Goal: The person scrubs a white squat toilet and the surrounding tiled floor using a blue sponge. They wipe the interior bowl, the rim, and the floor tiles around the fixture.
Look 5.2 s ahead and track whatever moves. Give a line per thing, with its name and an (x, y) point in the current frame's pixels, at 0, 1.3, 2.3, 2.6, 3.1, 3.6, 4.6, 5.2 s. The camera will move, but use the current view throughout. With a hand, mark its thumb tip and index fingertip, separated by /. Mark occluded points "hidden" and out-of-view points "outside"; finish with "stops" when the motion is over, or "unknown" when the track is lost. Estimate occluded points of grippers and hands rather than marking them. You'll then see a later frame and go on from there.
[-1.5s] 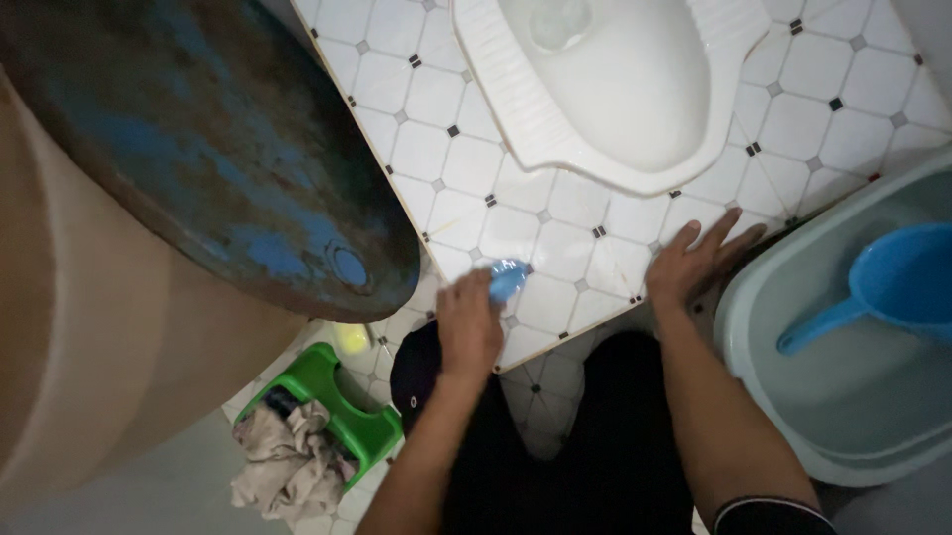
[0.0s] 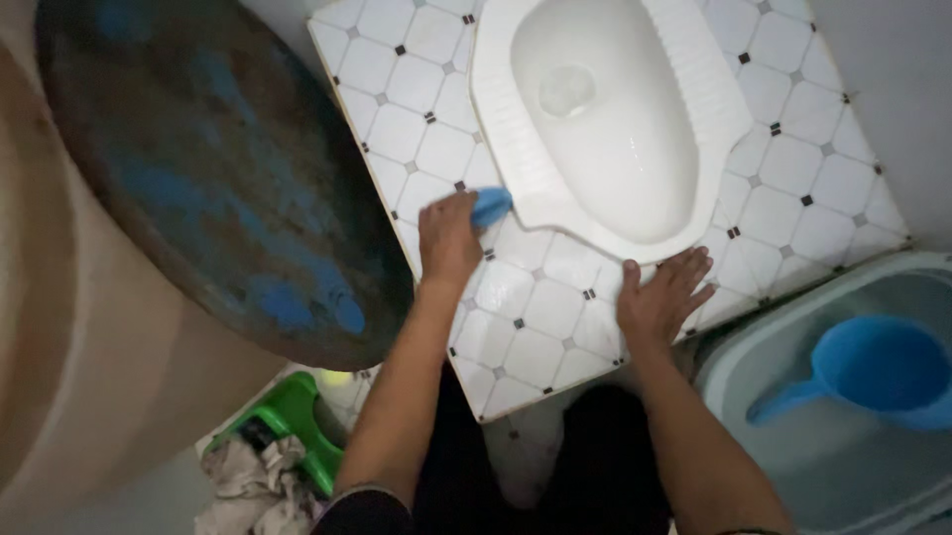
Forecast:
blue scrub brush: (485, 208) (483, 143) (505, 212) (455, 114) (464, 162) (474, 210) (456, 243) (394, 127)
left hand: (477, 227)/(475, 193) (508, 158)/(464, 141) (518, 240)/(486, 203) (448, 141)/(438, 112) (445, 186)/(450, 159) (456, 237)/(458, 201) (449, 271)/(441, 234) (391, 154)/(380, 130)

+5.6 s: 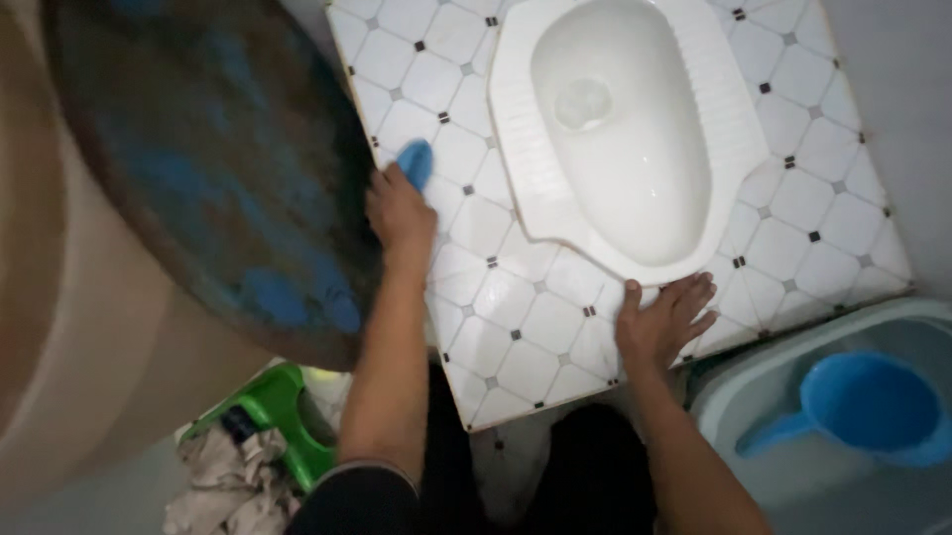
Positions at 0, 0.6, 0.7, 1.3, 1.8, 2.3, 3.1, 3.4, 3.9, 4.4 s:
blue scrub brush: (414, 168) (435, 214) (423, 186) (341, 22) (416, 121) (395, 32) (456, 111) (459, 58) outside (464, 66)
left hand: (417, 205)/(395, 171) (443, 244)/(417, 214) (434, 219)/(402, 187) (353, 60)/(328, 30) (407, 151)/(396, 113) (386, 63)/(377, 16) (441, 137)/(439, 97) (445, 86)/(443, 43) outside (471, 93)/(445, 57)
right hand: (630, 285)/(701, 277) (628, 285)/(699, 278) (627, 285)/(698, 277) (690, 206)/(743, 205) (686, 203)/(740, 203) (683, 204)/(743, 198) (684, 203)/(741, 194) (685, 201)/(741, 194) (681, 213)/(739, 206) (684, 209)/(742, 197)

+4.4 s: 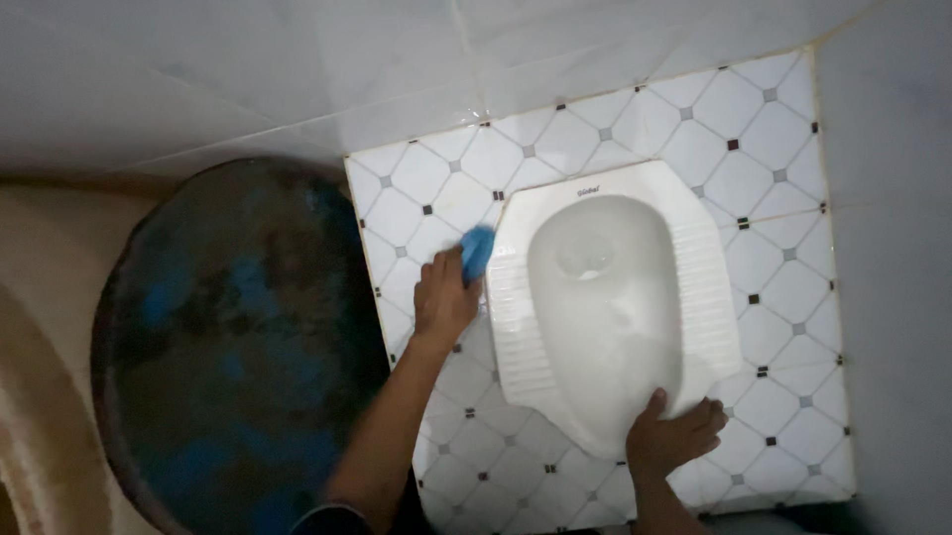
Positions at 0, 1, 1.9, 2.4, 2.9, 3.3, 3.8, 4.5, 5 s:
blue scrub brush: (474, 256) (414, 162) (477, 142) (363, 179) (510, 146) (379, 169) (420, 165) (461, 147) (539, 128)
left hand: (477, 281)/(459, 246) (427, 190)/(393, 159) (487, 173)/(459, 138) (383, 199)/(343, 180) (520, 178)/(493, 143) (400, 189)/(361, 170) (434, 187)/(400, 163) (459, 171)/(445, 138) (525, 146)/(531, 110)

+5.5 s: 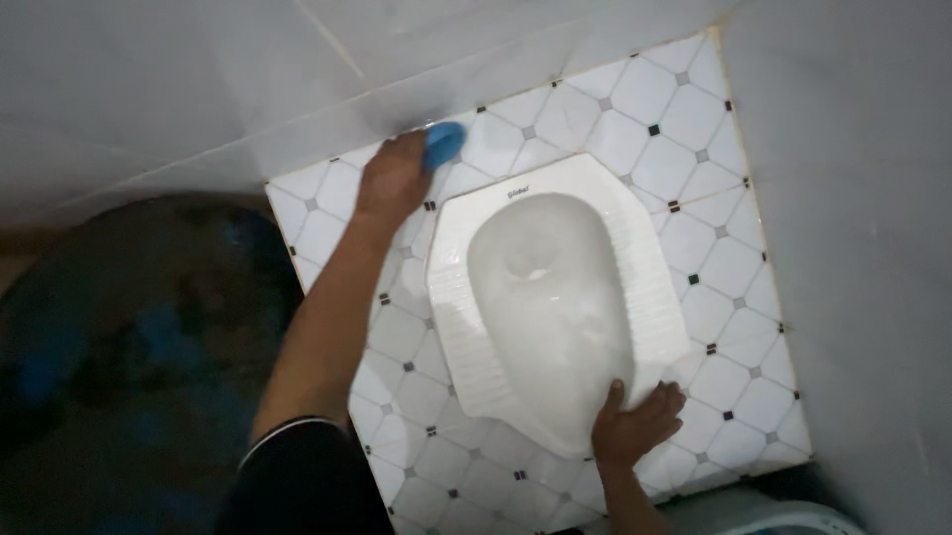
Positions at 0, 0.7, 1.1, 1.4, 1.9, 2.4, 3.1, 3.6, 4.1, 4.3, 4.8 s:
blue scrub brush: (437, 147) (562, 118) (549, 146) (469, 176) (525, 155) (519, 157) (557, 143) (519, 118) (519, 118) (519, 118) (514, 111)
left hand: (423, 164)/(425, 133) (542, 139)/(558, 94) (534, 170)/(548, 118) (456, 202)/(465, 151) (510, 177)/(527, 126) (504, 182)/(520, 129) (544, 166)/(562, 109) (443, 198)/(417, 164) (406, 271)/(374, 250) stops
right hand: (615, 383)/(664, 385) (614, 385)/(664, 387) (616, 386)/(664, 386) (617, 386)/(665, 387) (614, 388)/(660, 388) (614, 385)/(664, 387) (613, 382)/(659, 383) (613, 378)/(659, 378) (617, 294)/(659, 290) (533, 164)/(588, 140) (473, 133)/(533, 95)

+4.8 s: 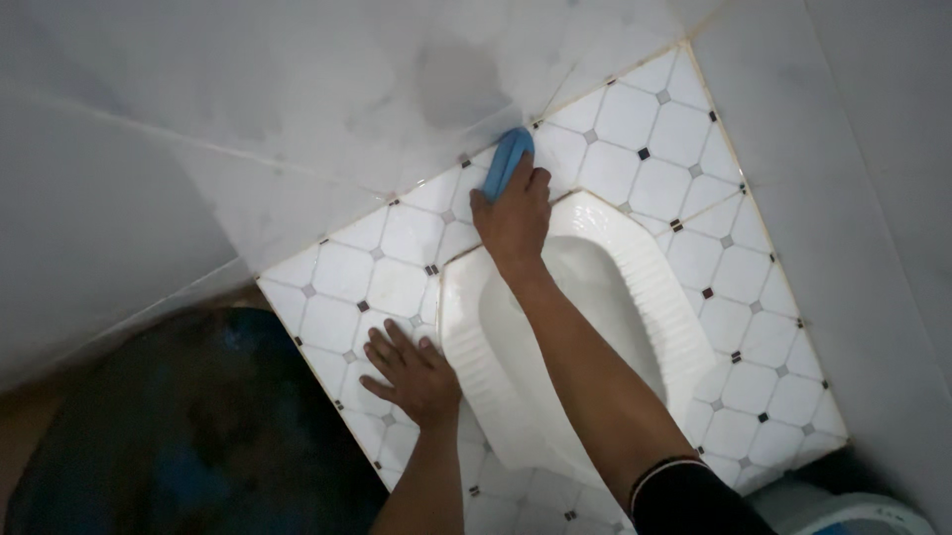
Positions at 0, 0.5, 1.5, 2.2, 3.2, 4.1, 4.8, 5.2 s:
blue scrub brush: (507, 165) (469, 199) (605, 135) (534, 164) (599, 141) (730, 202) (687, 86) (722, 199)
right hand: (473, 197)/(529, 152) (458, 239)/(482, 187) (608, 170)/(628, 134) (553, 195)/(558, 152) (602, 173)/(625, 134) (706, 224)/(740, 229) (672, 112)/(705, 97) (705, 219)/(741, 214)

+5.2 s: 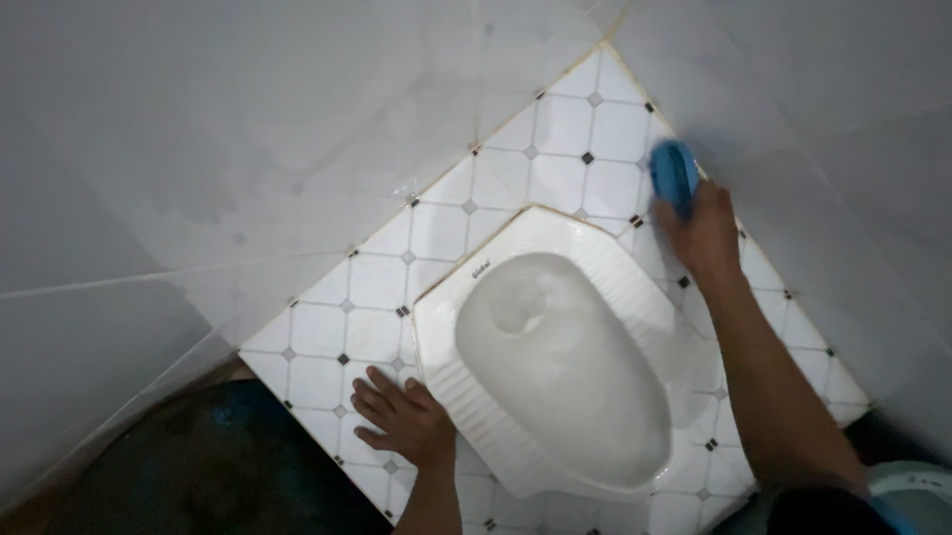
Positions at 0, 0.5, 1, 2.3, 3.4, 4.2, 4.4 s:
blue scrub brush: (675, 180) (663, 171) (597, 121) (626, 138) (539, 143) (626, 216) (579, 198)
right hand: (659, 205)/(693, 192) (642, 195)/(682, 180) (585, 153)/(615, 133) (611, 169)/(645, 149) (538, 172)/(550, 128) (627, 244)/(635, 211) (582, 224)/(583, 186)

